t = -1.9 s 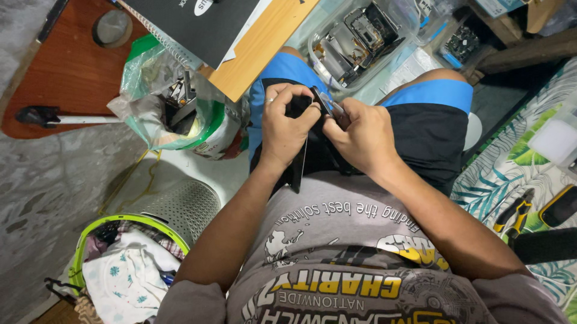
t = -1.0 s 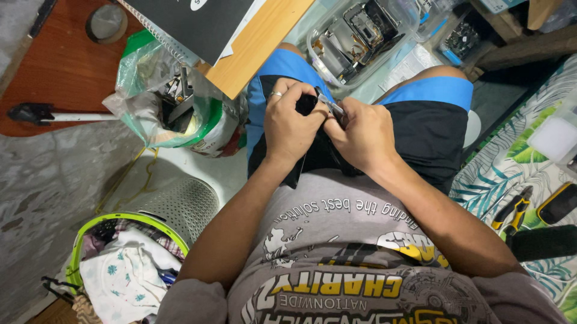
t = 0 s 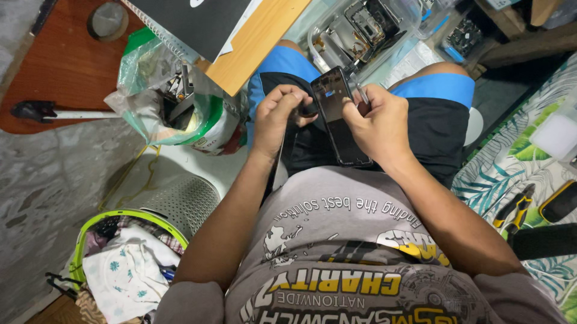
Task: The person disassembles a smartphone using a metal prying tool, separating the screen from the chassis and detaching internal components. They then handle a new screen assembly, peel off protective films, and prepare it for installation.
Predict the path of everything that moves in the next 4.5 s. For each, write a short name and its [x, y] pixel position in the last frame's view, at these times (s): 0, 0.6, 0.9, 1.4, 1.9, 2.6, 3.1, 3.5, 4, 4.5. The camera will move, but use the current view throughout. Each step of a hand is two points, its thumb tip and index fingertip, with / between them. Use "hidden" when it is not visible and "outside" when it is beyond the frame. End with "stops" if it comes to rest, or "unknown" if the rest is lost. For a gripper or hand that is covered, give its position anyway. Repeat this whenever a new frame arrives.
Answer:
phone screen panel with silver and black back: [285, 144] [286, 141] [281, 139] [278, 130] [316, 101] [349, 65] [350, 35] [350, 35] hidden hidden
black phone chassis with pink pads: [341, 117] [336, 117] [352, 114] [342, 110] [426, 46] [450, 31] [442, 29] [407, 49] [431, 52] [378, 69]
thin metal prying tool: [362, 92] [361, 96] [388, 88] [395, 78] [463, 36] [457, 50] [448, 40] [424, 42] hidden hidden
left hand: [295, 93]/[302, 96] [290, 86]/[297, 83] [265, 87]/[284, 78] [281, 114]/[288, 102] [313, 113]/[310, 93] [352, 66]/[346, 71] [371, 52]/[367, 50] [363, 82]/[365, 66] [364, 88]/[381, 72] [343, 108]/[352, 90]
right hand: [347, 99]/[362, 110] [352, 101]/[365, 104] [371, 93]/[386, 100] [378, 86]/[384, 94] [448, 41]/[436, 44] [443, 49]/[434, 53] [431, 47]/[424, 49] [416, 48]/[400, 55] [419, 46]/[401, 52] [418, 51]/[397, 60]

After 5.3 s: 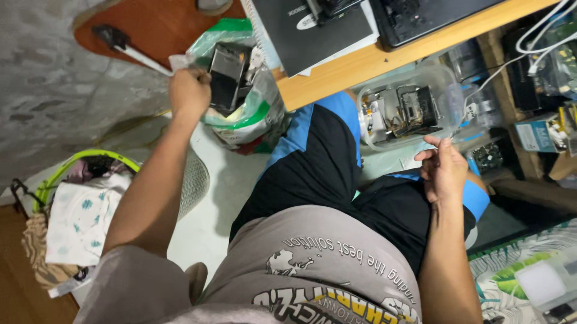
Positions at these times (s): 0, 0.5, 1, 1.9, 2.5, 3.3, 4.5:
left hand: [207, 77]/[205, 75] [225, 80]/[220, 78] [336, 183]/[346, 148] [375, 144]/[380, 121] stops
right hand: [447, 139]/[427, 139] [448, 140]/[430, 140] [430, 143]/[417, 147] [498, 2]/outside outside outside [407, 32]/[426, 9]

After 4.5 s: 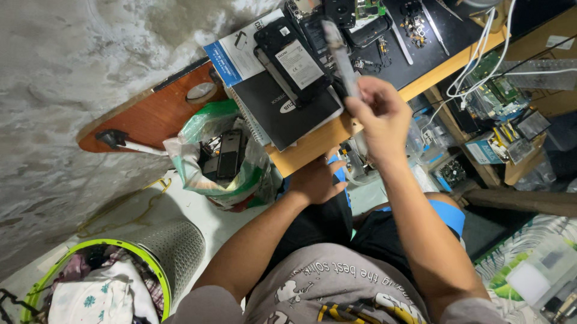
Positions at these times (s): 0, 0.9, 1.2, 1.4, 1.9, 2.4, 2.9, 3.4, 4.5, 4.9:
open smartphone with grey battery: [342, 65] [374, 149] [332, 99] [297, 57] [283, 48] [288, 42] [287, 63] [301, 73] hidden hidden
black phone body with white-labelled battery: [292, 59] [292, 59] [292, 59] [292, 59] [292, 59] [274, 55] hidden hidden hidden hidden
silver phone chassis with orange ribbon cable: [277, 77] [277, 77] [271, 72] [265, 70] [257, 60] [253, 68] [265, 102] [396, 177] [416, 195] [405, 189]
left hand: [345, 185]/[343, 163] [306, 94]/[300, 82] [252, 71]/[255, 53] [262, 72]/[257, 68] [268, 67]/[261, 71] [247, 76]/[242, 70] [255, 110]/[249, 93] [360, 176]/[373, 174] [373, 181]/[389, 194] [370, 176]/[387, 193]
right hand: [349, 101]/[360, 81] [401, 176]/[376, 158] [343, 138]/[351, 121] [301, 92]/[315, 71] [285, 83]/[304, 49] [294, 67]/[309, 53] [299, 95]/[309, 72] [386, 190]/[389, 184] [398, 192]/[405, 193] [390, 211]/[391, 211]

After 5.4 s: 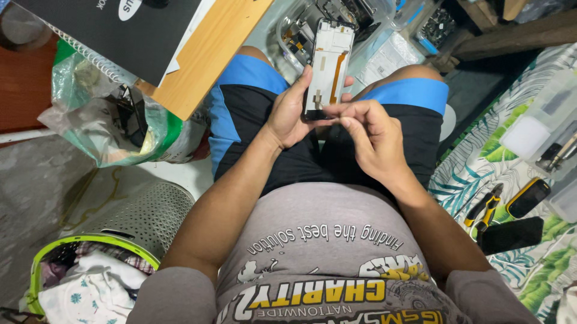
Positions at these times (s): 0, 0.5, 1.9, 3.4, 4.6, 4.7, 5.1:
silver phone chassis with orange ribbon cable: [328, 70] [332, 75] [323, 74] [331, 77] [336, 62] stops
notched phone screen with orange flex cable: hidden hidden [321, 76] [327, 77] [275, 77] stops
left hand: [303, 67]/[339, 67] [315, 76]/[336, 60] [322, 81]/[321, 56] [332, 103]/[325, 58] [273, 98]/[283, 74] [273, 99]/[286, 70] [269, 95]/[290, 74]
right hand: [347, 117]/[347, 117] [331, 124]/[333, 100] [325, 126]/[333, 107] [332, 130]/[336, 112] [346, 103]/[347, 91] [347, 103]/[348, 91] [348, 98]/[344, 92]

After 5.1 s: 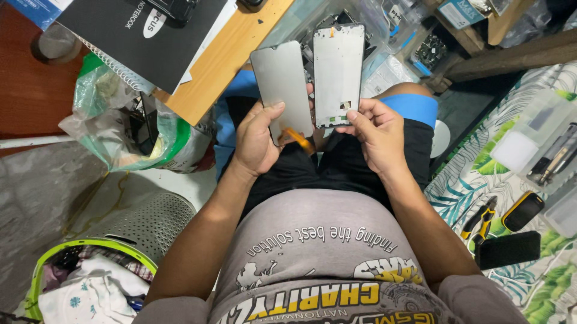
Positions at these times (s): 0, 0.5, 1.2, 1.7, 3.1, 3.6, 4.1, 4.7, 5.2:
silver phone chassis with orange ribbon cable: [338, 76] [331, 90] [329, 79] [300, 93] [139, 121] stops
notched phone screen with orange flex cable: [283, 92] [297, 112] [295, 110] [368, 74] [332, 82] [301, 109] [302, 113] [288, 124] [295, 114]
left hand: [279, 106]/[299, 87] [289, 114]/[308, 105] [291, 109]/[306, 101] [291, 118]/[300, 99] [94, 118]/[88, 119] [311, 131]/[303, 112] [308, 104]/[298, 108] [302, 121]/[311, 118] [298, 112]/[308, 111]
right hand: [352, 112]/[348, 106] [350, 119]/[351, 105] [321, 137]/[321, 119] [378, 102]/[380, 96] [359, 107]/[364, 100] [336, 127]/[339, 119] [334, 133]/[337, 123] [318, 148]/[313, 134] [334, 127]/[336, 119]

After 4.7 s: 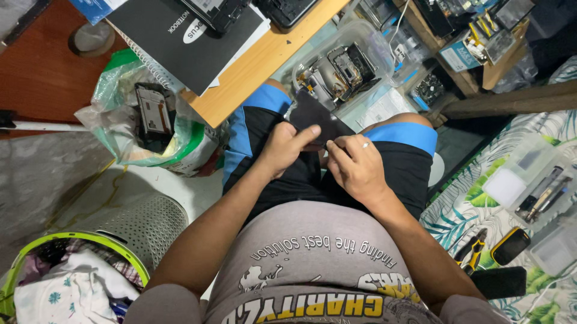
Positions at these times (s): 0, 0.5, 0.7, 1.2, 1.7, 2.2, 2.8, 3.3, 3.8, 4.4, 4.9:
notched phone screen with orange flex cable: [320, 123] [323, 117] [324, 119] [335, 109] [353, 88] [335, 93] [324, 82] [314, 86] stops
left hand: [315, 130]/[323, 129] [313, 121]/[321, 122] [314, 124]/[321, 120] [316, 118]/[318, 98] [297, 113]/[298, 102] [298, 103]/[296, 98] [299, 102]/[297, 98] [298, 102]/[297, 98] [304, 117]/[299, 108] [352, 192]/[367, 152] [286, 128]/[289, 117]
right hand: [330, 156]/[328, 142] [344, 140]/[346, 133] [343, 141]/[345, 134] [354, 132]/[359, 126] [362, 80]/[366, 82] [345, 96]/[351, 94] [330, 90]/[337, 82] [340, 95]/[347, 97] [312, 116]/[315, 94] [356, 105]/[295, 110] [292, 170]/[291, 165]

